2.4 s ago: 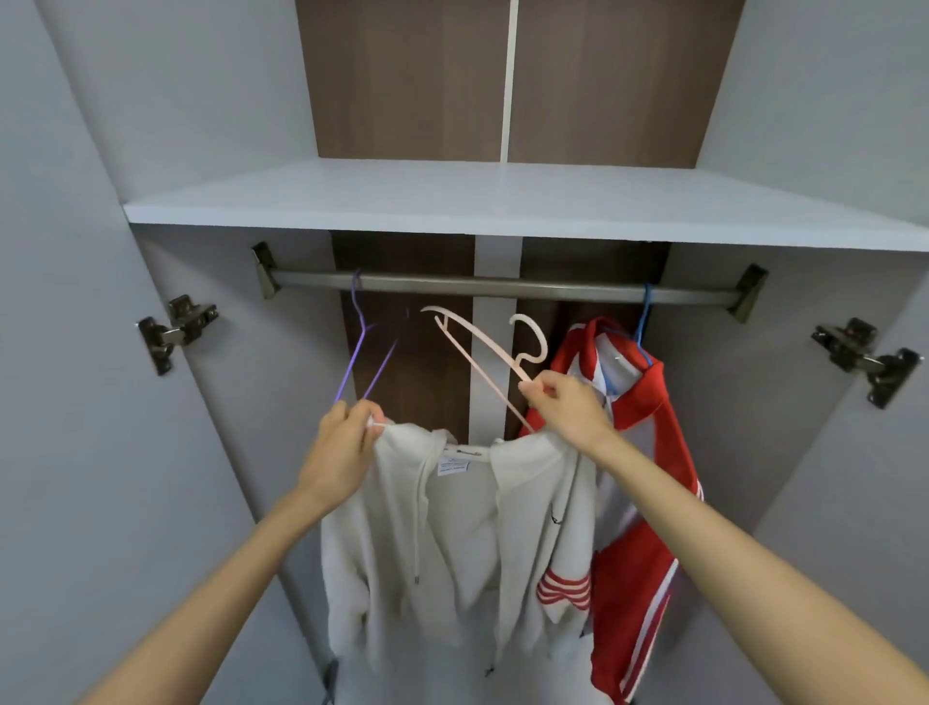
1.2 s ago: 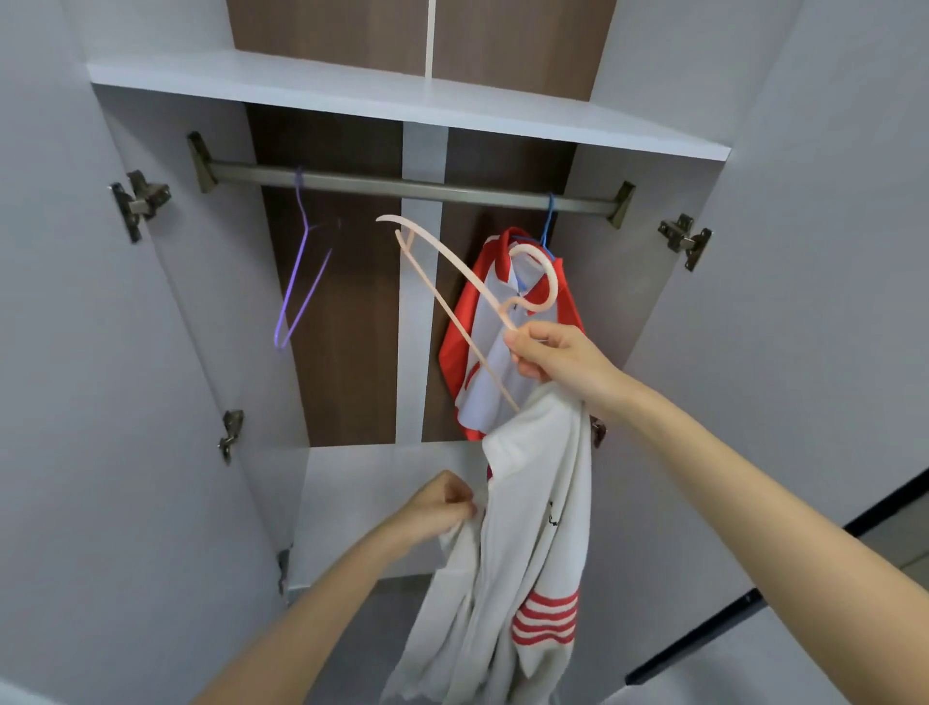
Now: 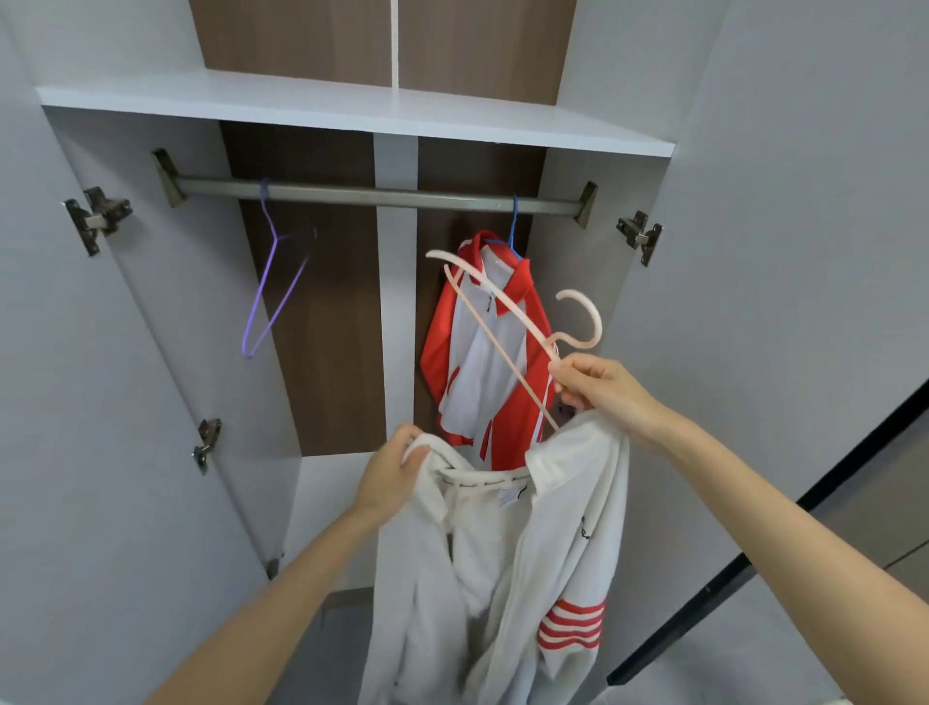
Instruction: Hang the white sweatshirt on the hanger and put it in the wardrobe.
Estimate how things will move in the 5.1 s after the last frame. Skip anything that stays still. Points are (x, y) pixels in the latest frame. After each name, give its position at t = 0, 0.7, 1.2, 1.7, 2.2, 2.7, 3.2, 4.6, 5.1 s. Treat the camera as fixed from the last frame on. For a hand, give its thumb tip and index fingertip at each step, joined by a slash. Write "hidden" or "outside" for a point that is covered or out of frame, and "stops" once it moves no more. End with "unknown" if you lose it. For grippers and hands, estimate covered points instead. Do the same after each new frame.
white hooded sweatshirt with red stripes: (493, 567) (383, 500) (408, 482) (466, 479) (484, 432) (426, 431) (371, 430) (415, 455) (439, 472)
pale pink plastic hanger: (549, 363) (562, 425) (553, 435) (511, 393) (567, 340) (521, 319) (457, 247) (396, 317) (433, 324)
left hand: (424, 445)/(425, 447) (412, 306)/(409, 302) (430, 296)/(426, 291) (464, 308)/(469, 309) (469, 311)/(442, 247) (422, 278)/(427, 268) (367, 257)/(371, 245) (334, 354)/(335, 340) (363, 356)/(369, 339)
right hand: (549, 365)/(563, 392) (568, 403)/(577, 430) (564, 413)/(569, 444) (522, 381)/(519, 414) (566, 316)/(601, 376) (532, 295)/(527, 318) (408, 433)/(408, 469) (462, 316)/(449, 316) (505, 325)/(496, 333)

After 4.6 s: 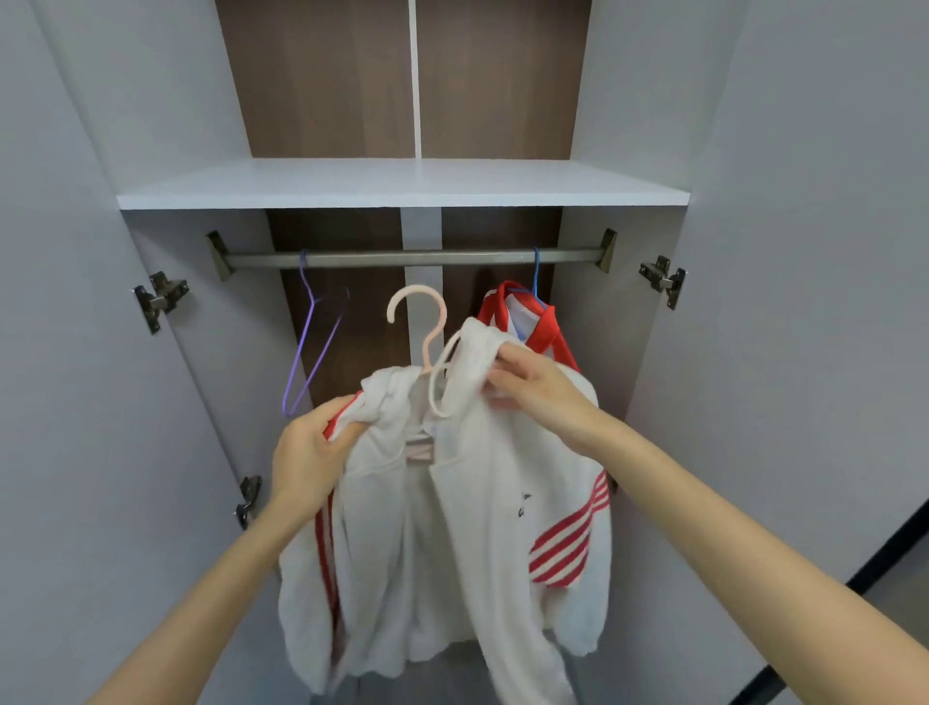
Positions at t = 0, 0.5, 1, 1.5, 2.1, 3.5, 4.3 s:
white hooded sweatshirt with red stripes: (450, 516) (474, 533) (494, 615) outside hidden outside outside
pale pink plastic hanger: (427, 378) (461, 383) (501, 417) (621, 581) hidden outside outside
left hand: (369, 416)/(370, 402) (396, 418)/(402, 401) (441, 470)/(432, 430) outside/(526, 601) unknown
right hand: (491, 375)/(477, 375) (533, 383)/(524, 390) (592, 444)/(578, 452) outside/(758, 690) unknown

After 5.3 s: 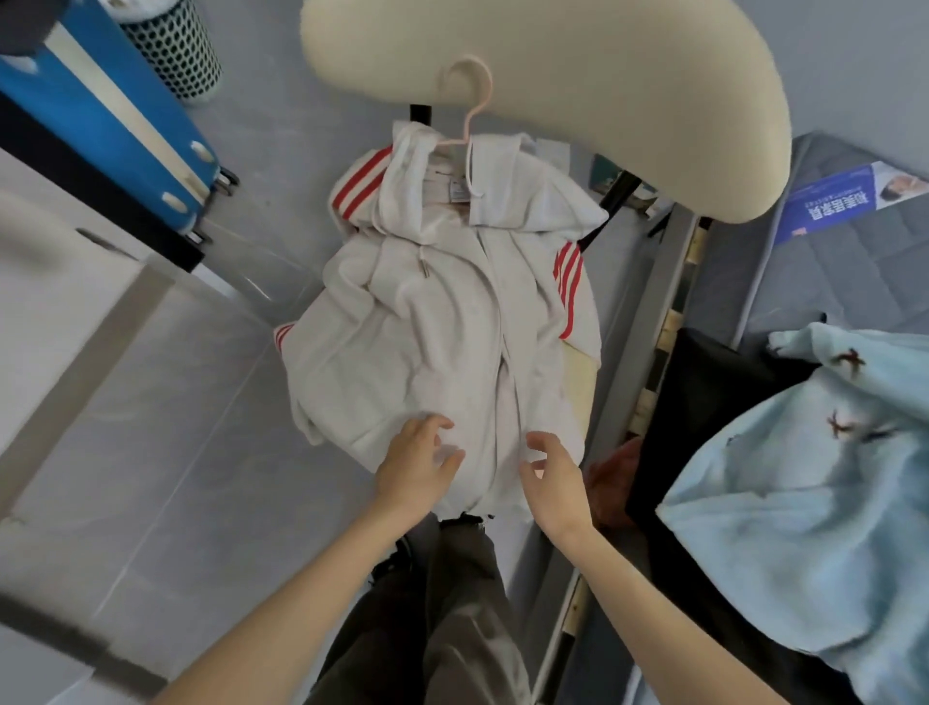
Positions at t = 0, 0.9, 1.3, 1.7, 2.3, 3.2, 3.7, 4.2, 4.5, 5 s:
white hooded sweatshirt with red stripes: (450, 320) (469, 322) (449, 314) (450, 304) (454, 306) (450, 303) stops
left hand: (461, 445)/(454, 421) (415, 357)/(408, 362) (401, 360)/(414, 344) (416, 417)/(424, 427) (393, 404)/(401, 403) (445, 425)/(434, 430) (450, 435)/(438, 438) (444, 455)/(429, 452) (437, 466)/(424, 458) (439, 477)/(422, 478)
right hand: (525, 456)/(527, 432) (666, 369)/(665, 372) (483, 394)/(475, 378) (453, 434)/(454, 439) (497, 414)/(486, 412) (460, 436)/(446, 430) (464, 444)/(461, 441) (452, 449)/(445, 463) (444, 466)/(436, 485) (446, 456)/(454, 484)

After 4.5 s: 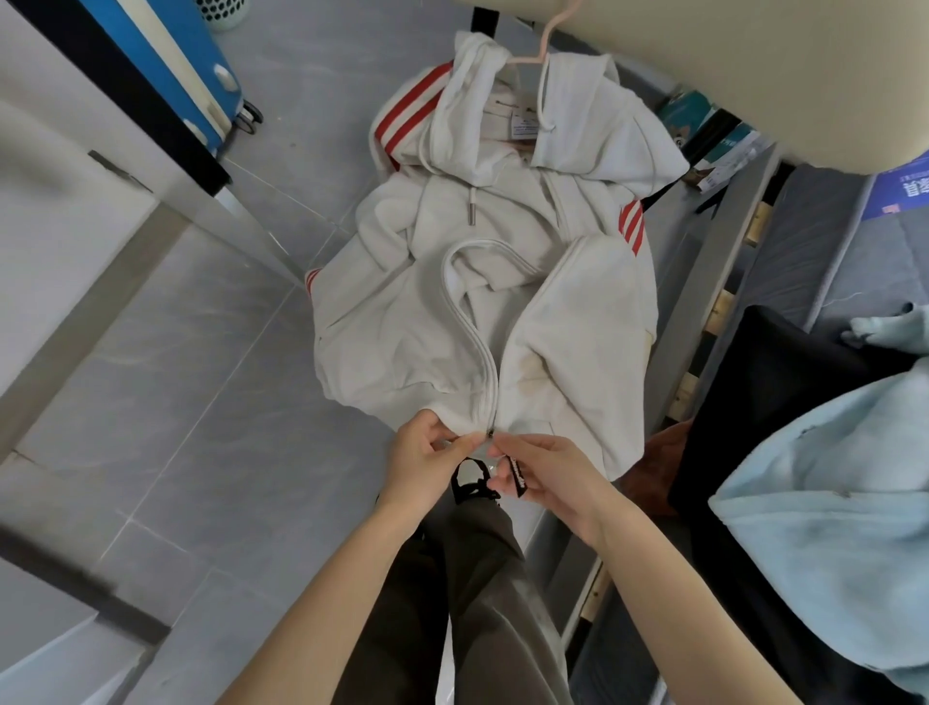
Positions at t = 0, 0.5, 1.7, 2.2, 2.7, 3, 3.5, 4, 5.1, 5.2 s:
white hooded sweatshirt with red stripes: (496, 262) (491, 262) (488, 279) (488, 274) (494, 263) (493, 266) (503, 260) (495, 254) hidden hidden
pale pink plastic hanger: (539, 60) (539, 60) (539, 60) (539, 60) (539, 60) (539, 60) (535, 57) (535, 27) hidden hidden
left hand: (481, 433)/(466, 424) (480, 446)/(461, 446) (459, 490)/(445, 516) (500, 427)/(485, 455) (511, 282)/(489, 313) (480, 325)/(470, 360) (490, 230)/(473, 232) (438, 166)/(433, 138) unknown
right hand: (492, 433)/(482, 455) (493, 423)/(503, 455) (512, 350)/(524, 371) (525, 319)/(539, 338) (513, 239)/(522, 266) (571, 54)/(578, 89) (542, 51)/(543, 60) (534, 22)/(541, 70) unknown

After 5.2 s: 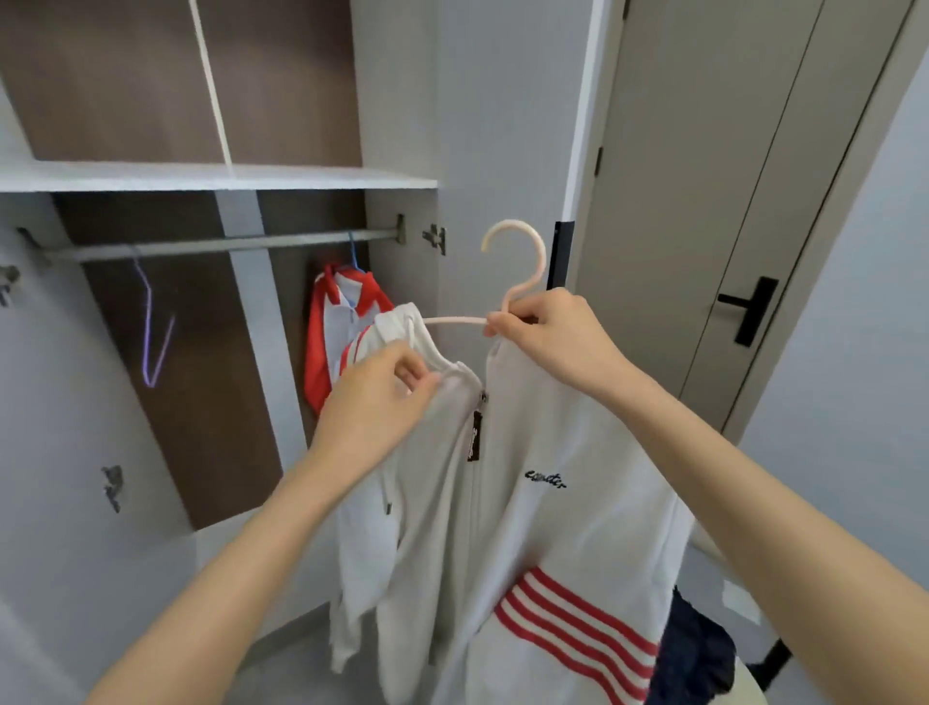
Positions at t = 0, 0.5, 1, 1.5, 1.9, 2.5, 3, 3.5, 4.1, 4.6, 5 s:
white hooded sweatshirt with red stripes: (508, 516) (383, 494) (353, 480) (349, 466) (341, 475) (314, 486) (336, 468) (363, 411) (359, 389) (358, 388) (353, 402)
pale pink plastic hanger: (496, 323) (387, 302) (349, 282) (351, 296) (340, 319) (335, 315) (311, 282) (331, 269) (361, 290) (382, 246) (340, 256)
left hand: (446, 374)/(432, 375) (352, 302)/(340, 318) (313, 273)/(304, 288) (313, 289)/(309, 300) (307, 316)/(306, 322) (303, 313)/(307, 325) (276, 281)/(284, 290) (303, 276)/(309, 284) (337, 297)/(341, 315) (359, 247)/(360, 260) (312, 255)/(312, 271)
right hand: (492, 312)/(492, 343) (410, 321)/(418, 317) (433, 318)/(454, 309) (486, 234)/(507, 241) (496, 310)/(495, 304) (465, 370)/(463, 373) (422, 311)/(422, 324) (418, 275)/(424, 286) (413, 245)/(416, 256) (419, 271)/(417, 251) (390, 277)/(378, 270)

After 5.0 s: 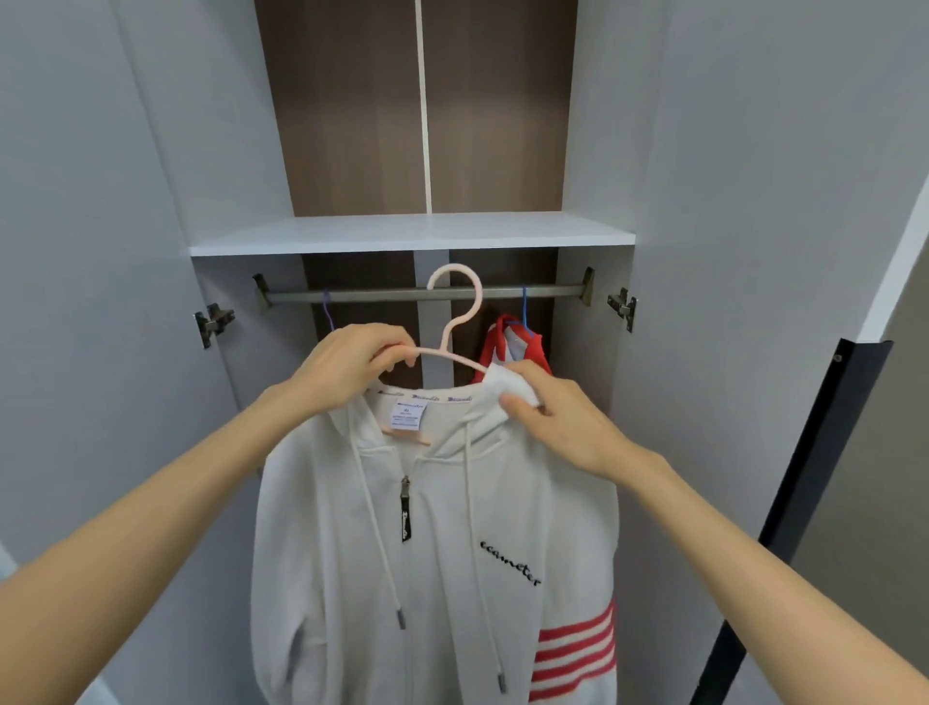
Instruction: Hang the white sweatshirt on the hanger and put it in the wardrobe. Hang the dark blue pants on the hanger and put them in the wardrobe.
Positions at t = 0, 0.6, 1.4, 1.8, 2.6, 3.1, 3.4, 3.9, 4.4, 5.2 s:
white hooded sweatshirt with red stripes: (436, 538) (433, 540) (441, 441) (466, 425) (461, 417) (453, 413) (453, 413) (453, 413) (453, 413) hidden
pale pink plastic hanger: (441, 355) (393, 387) (419, 317) (450, 305) (450, 311) (449, 305) (449, 305) hidden hidden hidden
left hand: (412, 349)/(410, 366) (377, 385)/(374, 405) (390, 324)/(399, 313) (393, 317)/(393, 292) (392, 322)/(393, 290) (423, 328)/(426, 304) (471, 376)/(481, 351) (637, 556)/(663, 533) outside outside
right hand: (503, 392)/(492, 376) (454, 420)/(466, 432) (445, 337)/(455, 349) (463, 314)/(463, 323) (464, 325)/(467, 342) (476, 349)/(479, 347) (515, 408)/(515, 404) (708, 648)/(696, 635) outside outside

